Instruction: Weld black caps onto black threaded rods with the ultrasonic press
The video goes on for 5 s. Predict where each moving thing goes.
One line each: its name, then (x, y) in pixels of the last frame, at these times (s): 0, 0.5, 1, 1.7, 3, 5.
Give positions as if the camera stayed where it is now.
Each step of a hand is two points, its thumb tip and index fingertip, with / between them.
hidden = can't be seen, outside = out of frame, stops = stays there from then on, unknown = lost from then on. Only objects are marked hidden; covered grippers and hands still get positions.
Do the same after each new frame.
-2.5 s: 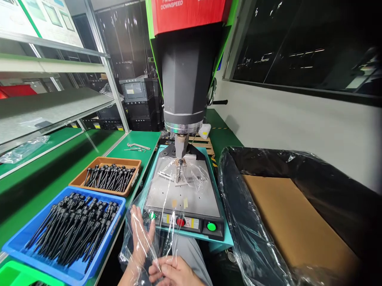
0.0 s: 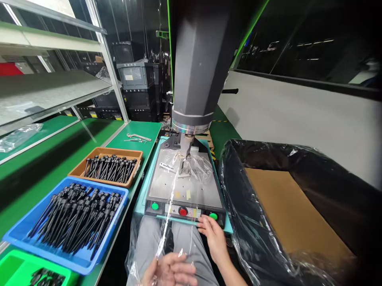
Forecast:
black threaded rod: (183, 162) (183, 162) (185, 156) (223, 227) (152, 239) hidden
small black cap: hidden hidden (186, 152) (231, 209) (153, 228) hidden
clear plastic film: (177, 195) (173, 196) (176, 191) (174, 190) (181, 175) (181, 175)
left hand: (155, 254)/(183, 256) (144, 270)/(178, 247) (150, 255)/(177, 244) (187, 264)/(186, 266) (148, 246)/(152, 238) unknown
right hand: (206, 217)/(203, 216) (176, 185)/(175, 179) (183, 153)/(183, 152) (235, 209)/(227, 206) (156, 237)/(160, 219) unknown

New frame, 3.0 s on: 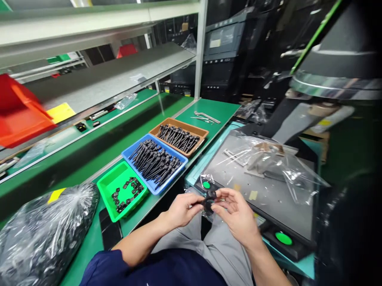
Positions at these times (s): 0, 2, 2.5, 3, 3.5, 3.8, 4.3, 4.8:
black threaded rod: hidden hidden hidden (322, 241) (227, 209) (225, 211) (235, 247) (243, 259)
small black cap: hidden hidden hidden (195, 186) (220, 200) (218, 202) (229, 223) (239, 247)

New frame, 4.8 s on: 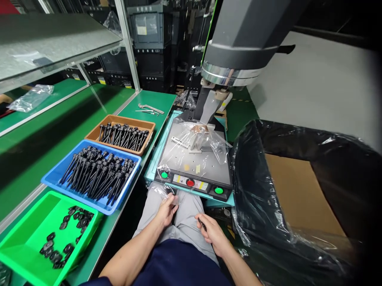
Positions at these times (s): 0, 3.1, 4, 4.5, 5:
clear plastic film: (194, 153) (185, 164) (186, 157) stops
black threaded rod: (202, 226) (199, 136) stops
small black cap: (198, 218) (201, 129) stops
left hand: (174, 195)/(172, 195) (163, 218)/(164, 213) unknown
right hand: (197, 213)/(195, 218) (209, 166)/(204, 163) (211, 178)/(209, 178) (219, 190)/(232, 186) (219, 190)/(231, 185)

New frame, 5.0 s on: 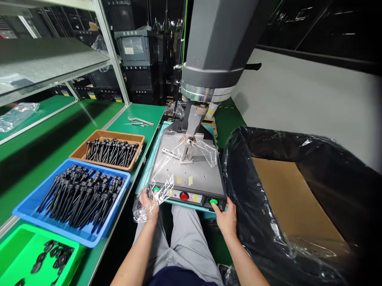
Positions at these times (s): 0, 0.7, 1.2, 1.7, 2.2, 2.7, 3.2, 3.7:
clear plastic film: (177, 168) (177, 168) (175, 171) (173, 172) (176, 174) (180, 177) (180, 167) (180, 167)
black threaded rod: (188, 148) (188, 148) (188, 148) (188, 149) (192, 141) (230, 190) (217, 206) (181, 210)
small black cap: (189, 141) hidden hidden hidden (191, 137) (235, 182) (214, 199) (185, 192)
left hand: (155, 191)/(148, 187) (160, 201)/(148, 192) (147, 203)/(153, 191) (147, 204)/(154, 197) (153, 203)/(160, 194) (181, 213)/(180, 204) (195, 218)/(192, 201) (182, 225)/(181, 222)
right hand: (214, 202)/(225, 196) (214, 203)/(223, 195) (200, 196)/(200, 192) (186, 155)/(187, 150) (189, 138)/(188, 137) (233, 184)/(234, 180) (210, 205)/(212, 195) (179, 204)/(180, 193)

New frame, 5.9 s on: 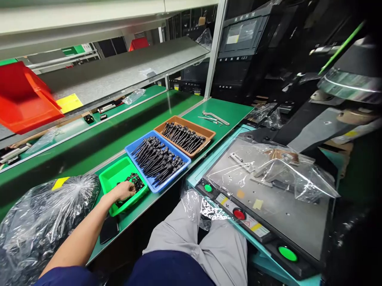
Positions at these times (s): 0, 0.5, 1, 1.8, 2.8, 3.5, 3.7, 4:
black threaded rod: hidden hidden hidden (219, 229) (222, 236) (235, 250) (251, 276) (244, 280)
small black cap: hidden (145, 176) (211, 199) (211, 210) (217, 219) (234, 238) (248, 244) (242, 247)
left hand: (133, 194)/(134, 195) (145, 177)/(146, 176) (210, 208)/(212, 196) (213, 219)/(216, 208) (221, 229)/(225, 219) (234, 251)/(240, 233) (210, 236)/(206, 236) (212, 222)/(208, 221)

